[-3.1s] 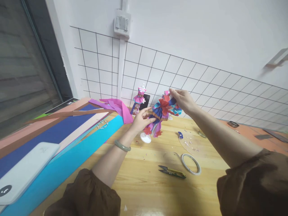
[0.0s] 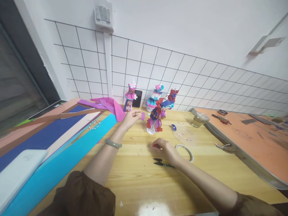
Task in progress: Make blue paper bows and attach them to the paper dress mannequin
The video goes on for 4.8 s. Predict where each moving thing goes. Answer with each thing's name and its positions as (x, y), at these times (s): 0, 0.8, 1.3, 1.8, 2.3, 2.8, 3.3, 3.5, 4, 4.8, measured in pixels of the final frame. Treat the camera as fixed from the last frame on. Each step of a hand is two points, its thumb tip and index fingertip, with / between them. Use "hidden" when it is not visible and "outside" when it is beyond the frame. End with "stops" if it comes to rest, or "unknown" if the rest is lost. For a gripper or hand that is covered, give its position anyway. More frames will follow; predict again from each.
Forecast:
small blue paper bow: (174, 127) (174, 127) (174, 127) (176, 128) (178, 126) (165, 136) (163, 134) (163, 135) stops
left hand: (142, 115)/(142, 112) (151, 143)/(153, 137) (149, 141)/(152, 137) (148, 142)/(152, 138) (152, 141)/(156, 138) (163, 133)/(162, 139) (162, 138)/(159, 135) (161, 138)/(159, 137) (163, 140)/(160, 141) (162, 140)/(159, 140)
right hand: (154, 147)/(153, 146) (169, 131)/(168, 128) (175, 128)/(171, 122) (177, 130)/(176, 129) (180, 126)/(178, 127) (167, 137)/(166, 136) (163, 137)/(163, 135) (163, 138)/(163, 135) (163, 136)/(163, 135) (178, 132)/(178, 130)

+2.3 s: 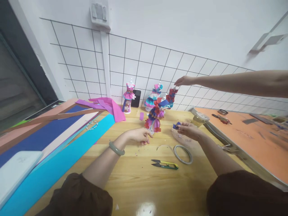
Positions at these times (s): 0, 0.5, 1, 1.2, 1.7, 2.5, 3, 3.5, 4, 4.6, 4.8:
small blue paper bow: (176, 126) (162, 137) stops
left hand: (150, 142)/(154, 139) (161, 133)/(160, 140) (160, 138)/(157, 136) (159, 139)/(157, 137) (161, 141)/(158, 141) (160, 140)/(157, 141) (160, 141)/(157, 141) (159, 141)/(158, 141) (159, 141)/(158, 141) (159, 140)/(159, 137) (160, 140)/(157, 141)
right hand: (179, 127)/(177, 127) (165, 138)/(164, 136) (162, 138)/(161, 136) (162, 139)/(161, 136) (161, 137)/(161, 136) (177, 133)/(177, 130) (160, 143)/(158, 138) (161, 141)/(160, 139) stops

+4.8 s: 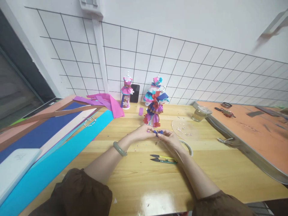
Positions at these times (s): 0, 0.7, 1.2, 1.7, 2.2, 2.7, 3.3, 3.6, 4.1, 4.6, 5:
left hand: (159, 136)/(156, 136) (158, 134)/(156, 135) (157, 132)/(154, 135) (157, 133)/(155, 135) (155, 133)/(152, 134) (156, 132)/(153, 134) (155, 131)/(155, 133) (158, 133)/(155, 135) (159, 134)/(154, 135) stops

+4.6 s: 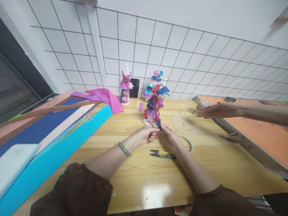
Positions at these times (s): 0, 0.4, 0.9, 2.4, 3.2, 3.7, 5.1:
left hand: (160, 130)/(156, 131) (160, 130)/(157, 132) (161, 131)/(158, 130) (157, 126)/(154, 128) stops
right hand: (162, 126)/(160, 124) (162, 126)/(160, 125) (161, 128)/(160, 125) (157, 130)/(157, 124) (161, 128)/(161, 129) (157, 131)/(158, 124) (158, 131)/(156, 124)

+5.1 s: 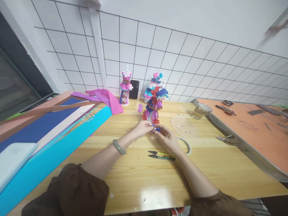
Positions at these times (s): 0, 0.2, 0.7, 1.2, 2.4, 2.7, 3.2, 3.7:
left hand: (156, 127)/(154, 130) (157, 127)/(156, 128) (155, 124)/(154, 124) (143, 116)/(144, 115) (150, 122)/(147, 124) stops
right hand: (156, 132)/(155, 125) (158, 130)/(156, 127) (161, 128)/(160, 126) (161, 131)/(159, 128) (158, 131)/(156, 126) (158, 130)/(157, 127) stops

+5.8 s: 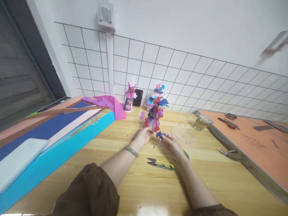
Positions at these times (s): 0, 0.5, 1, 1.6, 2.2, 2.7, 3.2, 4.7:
small blue paper bow: (160, 134) (158, 135) (155, 131) (153, 123) stops
left hand: (152, 127)/(150, 125) (153, 125)/(151, 120) (154, 125)/(151, 119) stops
right hand: (164, 136)/(162, 134) (161, 137)/(160, 136) (159, 133)/(158, 131) (155, 125)/(155, 124) stops

